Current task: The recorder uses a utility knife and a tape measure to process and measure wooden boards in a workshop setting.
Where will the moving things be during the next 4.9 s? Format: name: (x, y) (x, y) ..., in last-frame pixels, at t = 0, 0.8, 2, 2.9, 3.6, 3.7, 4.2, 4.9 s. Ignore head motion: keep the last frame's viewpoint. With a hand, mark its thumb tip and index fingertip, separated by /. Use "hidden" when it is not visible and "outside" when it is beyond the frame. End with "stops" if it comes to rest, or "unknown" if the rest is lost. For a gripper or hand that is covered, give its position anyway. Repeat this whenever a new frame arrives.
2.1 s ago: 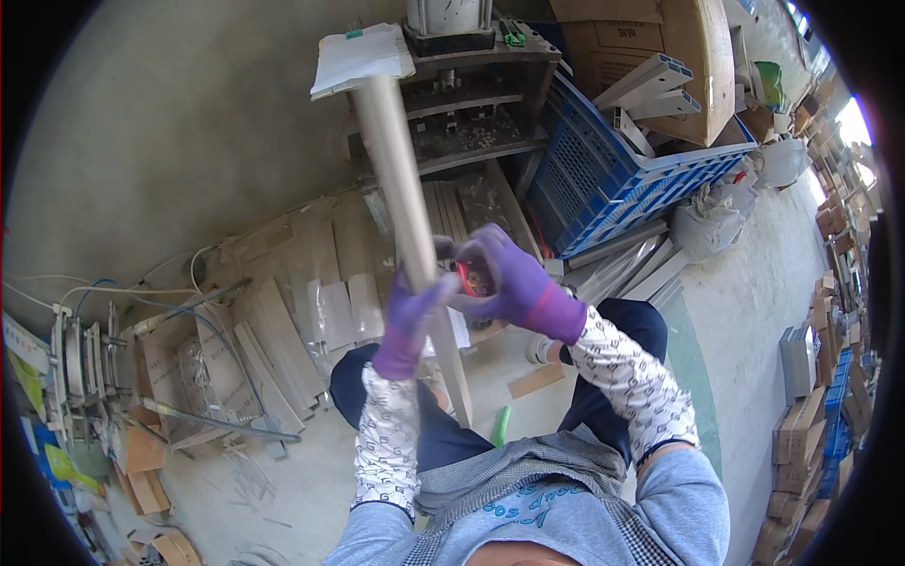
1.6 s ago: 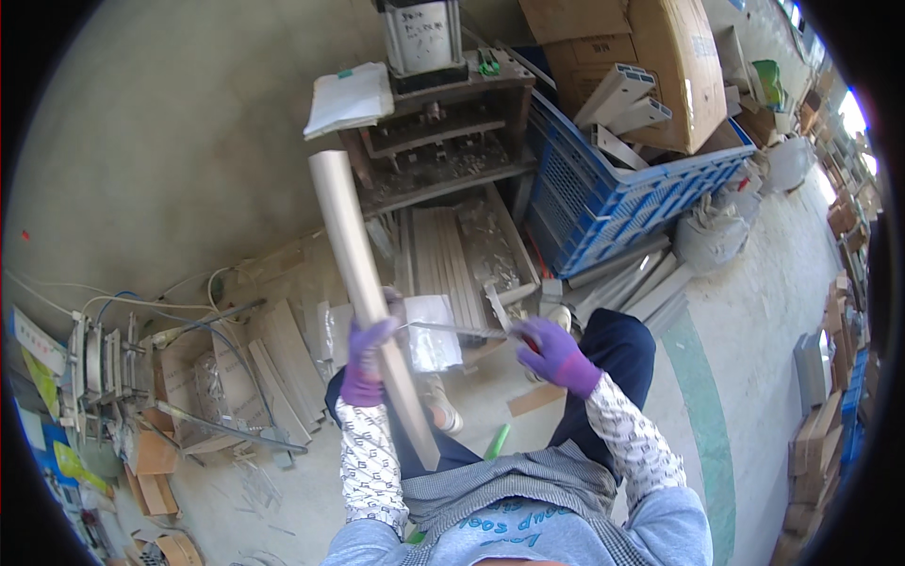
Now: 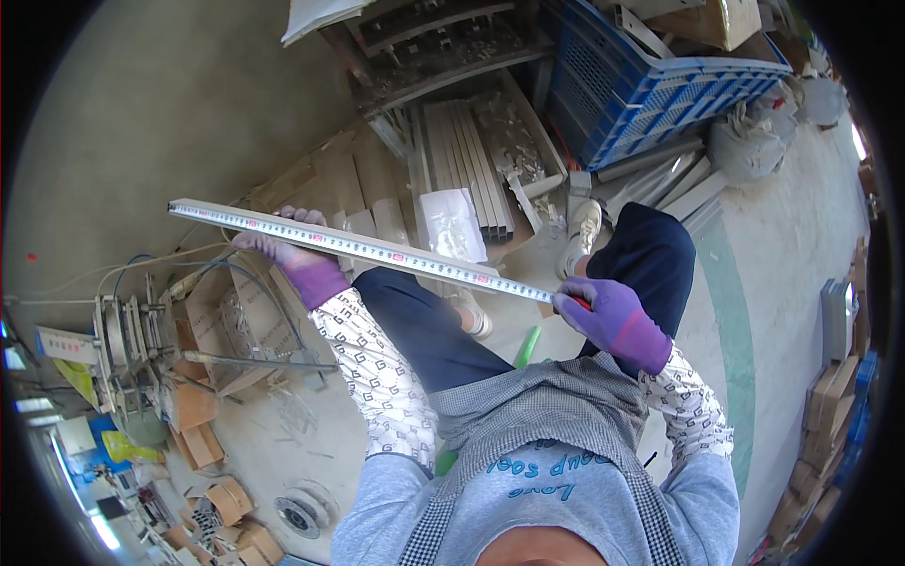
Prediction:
red tape measure: (577, 303) (480, 119) outside stops
flat silver-beige bar: (337, 245) (395, 211) (476, 139) (454, 131) (461, 139) (462, 139) (474, 168) (486, 146)
left hand: (225, 243)/(280, 216) (385, 211)/(386, 206) (459, 99)/(473, 119) (446, 119)/(454, 127) (433, 69)/(429, 73) (428, 69)/(426, 74) (444, 103)/(448, 120) (465, 113)/(452, 121)
right hand: (561, 302)/(565, 307) (441, 133)/(464, 97) (525, 239)/(524, 220) (470, 190)/(478, 166) (468, 199)/(484, 178) (464, 200)/(481, 179) (493, 288)/(495, 251) (491, 149)/(502, 122)

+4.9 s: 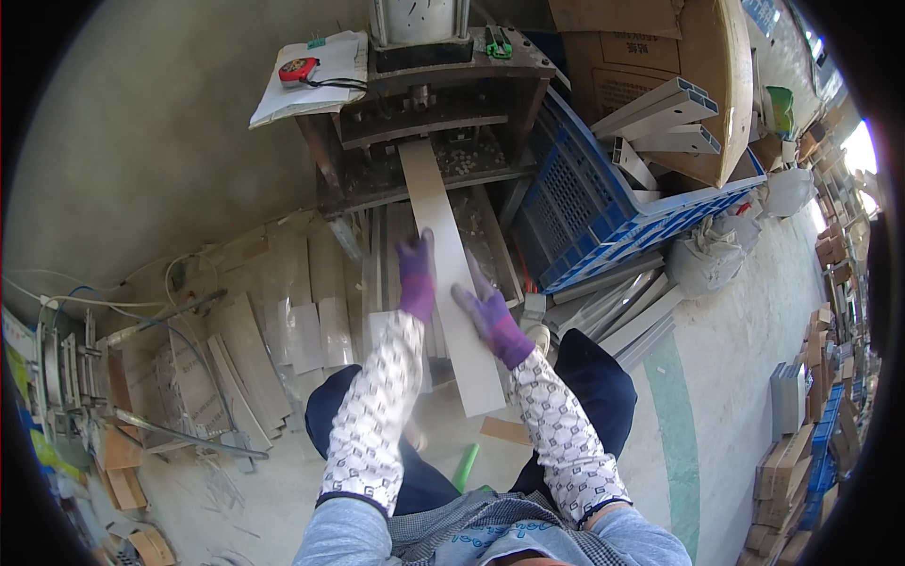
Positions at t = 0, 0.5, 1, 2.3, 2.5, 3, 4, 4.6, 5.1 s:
flat silver-beige bar: (451, 276) (448, 250) (452, 255) (442, 262) (440, 265) (426, 267) (418, 260) (413, 269) (471, 249)
left hand: (435, 235)/(420, 237) (481, 331)/(469, 324) (435, 326)/(423, 312) (451, 238)/(445, 241) (448, 238)/(445, 242) (432, 244)/(435, 250) (410, 179)/(406, 179) (400, 187)/(395, 180) (478, 252)/(466, 251)
right hand: (457, 285)/(473, 251) (443, 234)/(459, 205) (446, 265)/(466, 225) (470, 396)/(471, 361) (469, 393)/(470, 363) (450, 357)/(445, 352) (426, 335)/(435, 302) (432, 349)/(433, 330) (479, 364)/(504, 329)

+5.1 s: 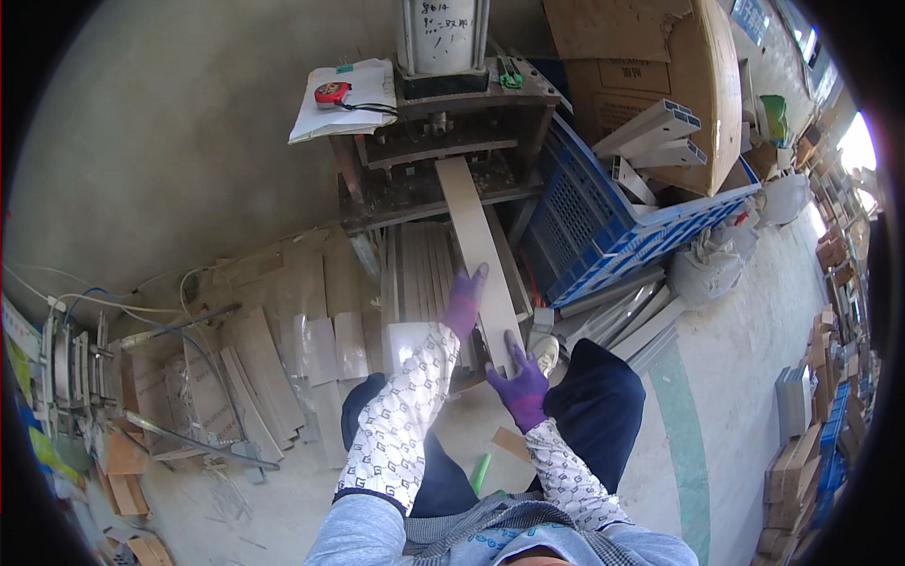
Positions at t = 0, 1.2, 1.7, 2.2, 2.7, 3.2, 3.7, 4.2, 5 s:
flat silver-beige bar: (481, 263) (474, 267) (477, 250) (475, 230) (486, 262) (489, 250) (480, 271) (485, 262) (485, 262)
left hand: (488, 266)/(476, 266) (485, 274)/(471, 274) (481, 238)/(469, 249) (467, 206)/(462, 226) (460, 214)/(462, 226) (452, 344)/(443, 320) (460, 324)/(457, 310) (456, 325)/(452, 309) (448, 223)/(444, 236)
right hand: (491, 370)/(513, 335) (491, 375)/(511, 340) (493, 359)/(512, 314) (499, 331)/(508, 299) (500, 333)/(515, 293) (492, 326)/(502, 276) (496, 391)/(510, 355) (459, 342)/(477, 336) (494, 383)/(489, 352)

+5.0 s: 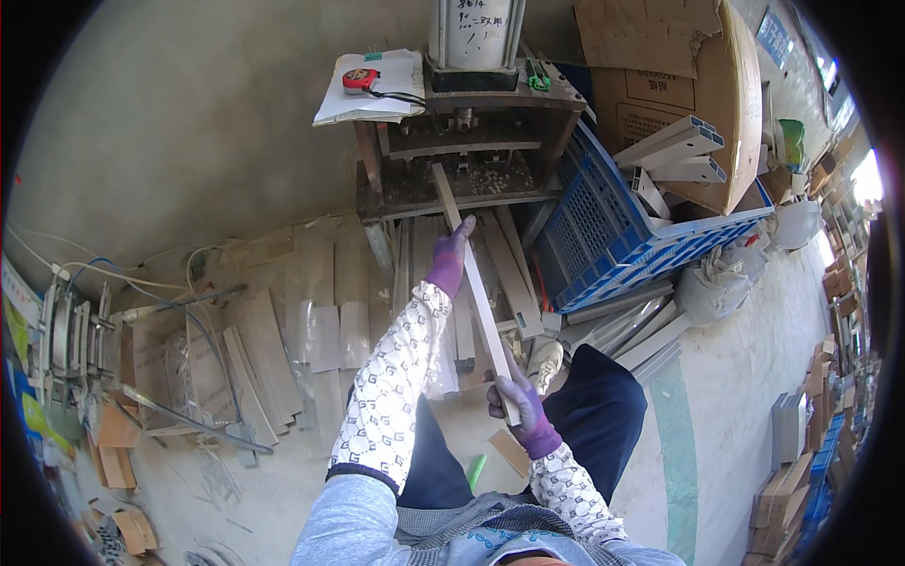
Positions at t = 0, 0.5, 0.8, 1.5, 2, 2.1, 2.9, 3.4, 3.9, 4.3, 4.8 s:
flat silver-beige bar: (477, 290) (471, 286) (454, 283) (451, 269) (415, 266) (441, 266) (485, 288) (479, 262) (481, 262) (483, 264) (485, 278)
left hand: (469, 219)/(464, 233) (481, 254)/(467, 256) (457, 257)/(455, 267) (440, 227)/(449, 253) (398, 178)/(395, 182) (423, 184)/(419, 189) (474, 233)/(471, 232) (485, 304)/(465, 306) (503, 321)/(494, 325) (492, 320)/(489, 325) (475, 305)/(462, 270)
right hand: (503, 382)/(499, 352) (491, 370)/(484, 361) (465, 364)/(460, 351) (460, 332)/(459, 308) (434, 354)/(447, 315) (448, 348)/(463, 316) (491, 325)/(510, 292) (481, 264)/(497, 235) (480, 250)/(493, 224) (484, 263)/(504, 232) (511, 346)/(499, 336)

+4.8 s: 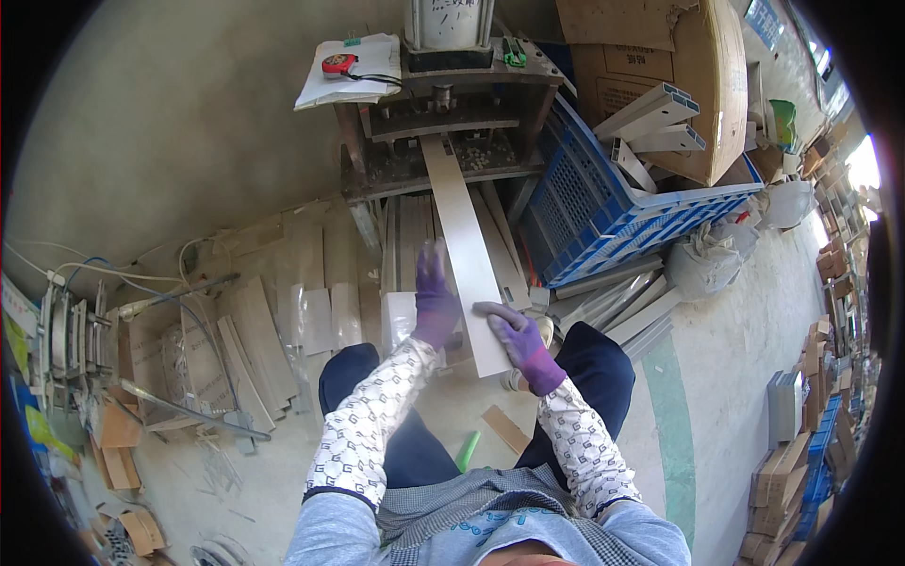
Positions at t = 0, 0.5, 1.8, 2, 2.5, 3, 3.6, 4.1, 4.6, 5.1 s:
flat silver-beige bar: (465, 252) (531, 344) (442, 236) (429, 236) (439, 244) (461, 247) (467, 261) (479, 246) (479, 243) (476, 225)
left hand: (458, 281)/(443, 246) (518, 309)/(494, 270) (444, 221)/(456, 234) (433, 220)/(443, 236) (429, 180)/(425, 186) (431, 178)/(426, 176) (452, 228)/(455, 231) (482, 239)/(472, 243) (477, 238)/(466, 242) (469, 186)/(458, 202)
right hand: (493, 318)/(481, 310) (577, 372)/(528, 334) (449, 307)/(446, 293) (449, 303)/(440, 291) (445, 306)/(447, 285) (449, 306)/(453, 289) (471, 378)/(493, 344) (488, 353)/(509, 321) (485, 352)/(504, 317) (481, 302)/(502, 266)

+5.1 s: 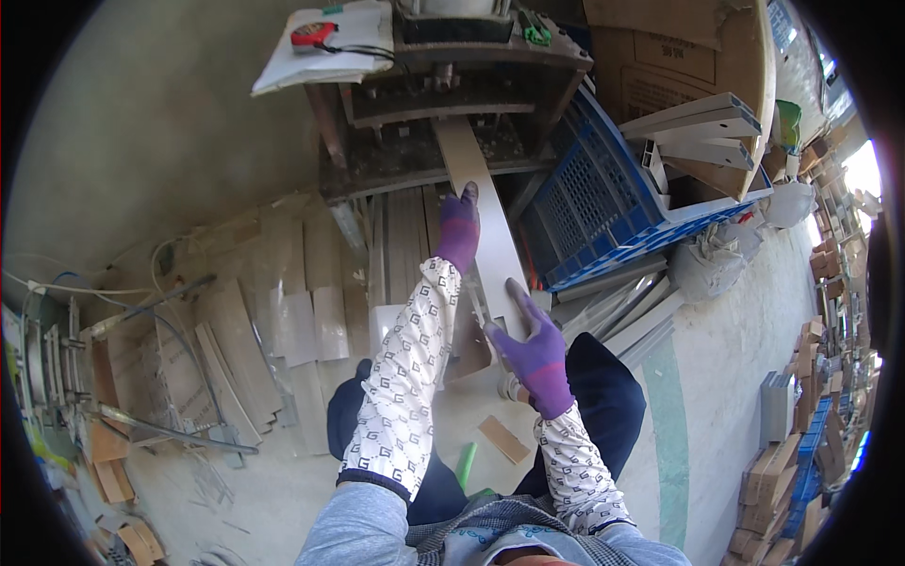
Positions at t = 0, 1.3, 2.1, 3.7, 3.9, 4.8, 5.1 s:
flat silver-beige bar: (486, 233) (493, 248) (484, 266) stops
flat silver-beige bar: hidden (442, 266) (452, 266) (446, 282) (449, 277) (442, 262) (432, 249)
left hand: (476, 183)/(461, 200) (425, 266)/(412, 261) (431, 257)/(408, 243) (457, 226)/(438, 231) (466, 250)/(460, 265) (425, 187)/(424, 200) (421, 168)/(417, 160)
right hand: (493, 330)/(517, 286) (504, 366)/(519, 308) (448, 304)/(455, 308) (480, 385)/(468, 388) (477, 382)/(463, 381) (443, 349)/(453, 307) (438, 345)/(455, 304)

